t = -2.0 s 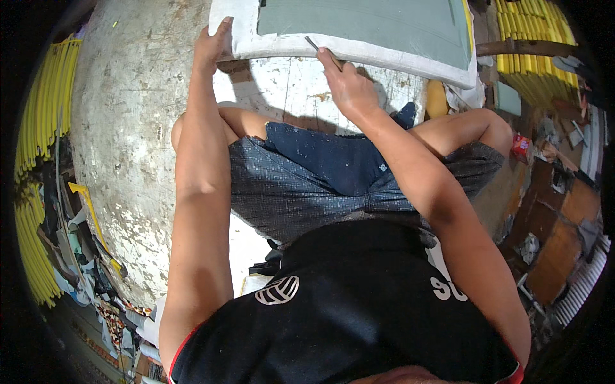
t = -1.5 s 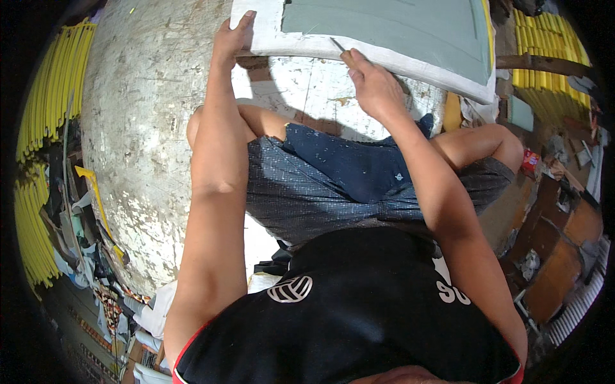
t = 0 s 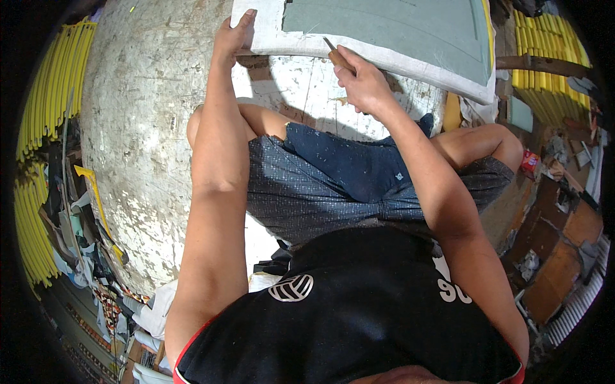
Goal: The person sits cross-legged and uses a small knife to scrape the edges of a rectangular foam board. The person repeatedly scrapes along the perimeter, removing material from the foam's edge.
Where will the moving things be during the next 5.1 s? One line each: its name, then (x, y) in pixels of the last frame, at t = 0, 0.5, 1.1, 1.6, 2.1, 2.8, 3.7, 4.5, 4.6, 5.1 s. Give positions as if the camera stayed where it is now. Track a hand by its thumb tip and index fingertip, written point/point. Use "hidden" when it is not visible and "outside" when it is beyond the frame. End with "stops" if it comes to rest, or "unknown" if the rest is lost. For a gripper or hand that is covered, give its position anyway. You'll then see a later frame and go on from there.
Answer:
right hand: (339, 68)/(342, 49) (333, 67)/(333, 44) (338, 73)/(336, 42) (342, 68)/(352, 57) (342, 69)/(351, 59) (356, 44)/(328, 69) (334, 67)/(336, 53) (328, 77)/(327, 54) (335, 77)/(335, 54) (329, 73)/(335, 48)

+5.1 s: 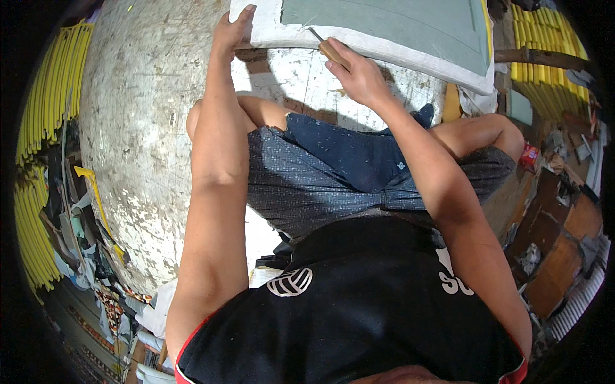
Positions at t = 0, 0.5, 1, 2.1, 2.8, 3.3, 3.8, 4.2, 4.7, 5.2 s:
small wooden-handled knife: (334, 55) (332, 53) (359, 51) (326, 53) (330, 55) (330, 54) (329, 54) (328, 55) (334, 47) (322, 56)
right hand: (329, 64)/(335, 40) (331, 51)/(339, 56) (358, 37)/(348, 46) (325, 52)/(329, 39) (328, 65)/(328, 43) (332, 66)/(332, 42) (326, 66)/(333, 45) (329, 50)/(330, 61) (346, 31)/(316, 53) (320, 66)/(325, 46)

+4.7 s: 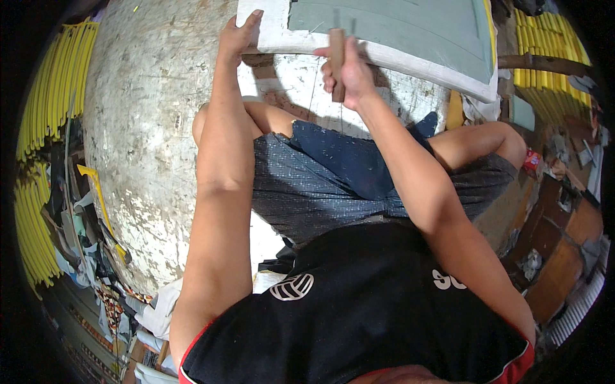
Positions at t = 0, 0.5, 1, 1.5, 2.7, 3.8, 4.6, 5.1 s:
small wooden-handled knife: (337, 55) (326, 64) (333, 59) (331, 60) stops
right hand: (350, 38)/(319, 60) (324, 74)/(329, 54) (330, 67)/(334, 49) (331, 68)/(332, 51) (325, 64)/(325, 42) (327, 69)/(326, 55) stops

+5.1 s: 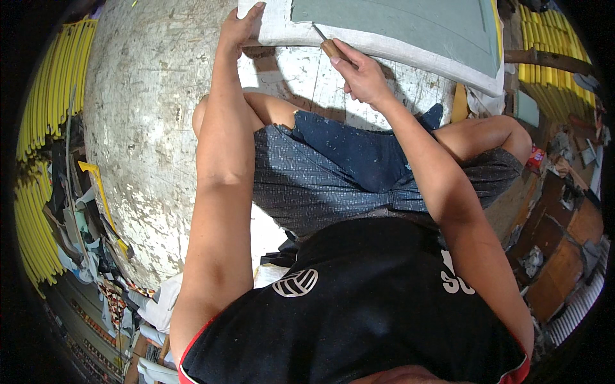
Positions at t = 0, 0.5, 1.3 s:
right hand: (332, 59)/(337, 43) (333, 50)/(332, 66) (338, 39)/(320, 67)

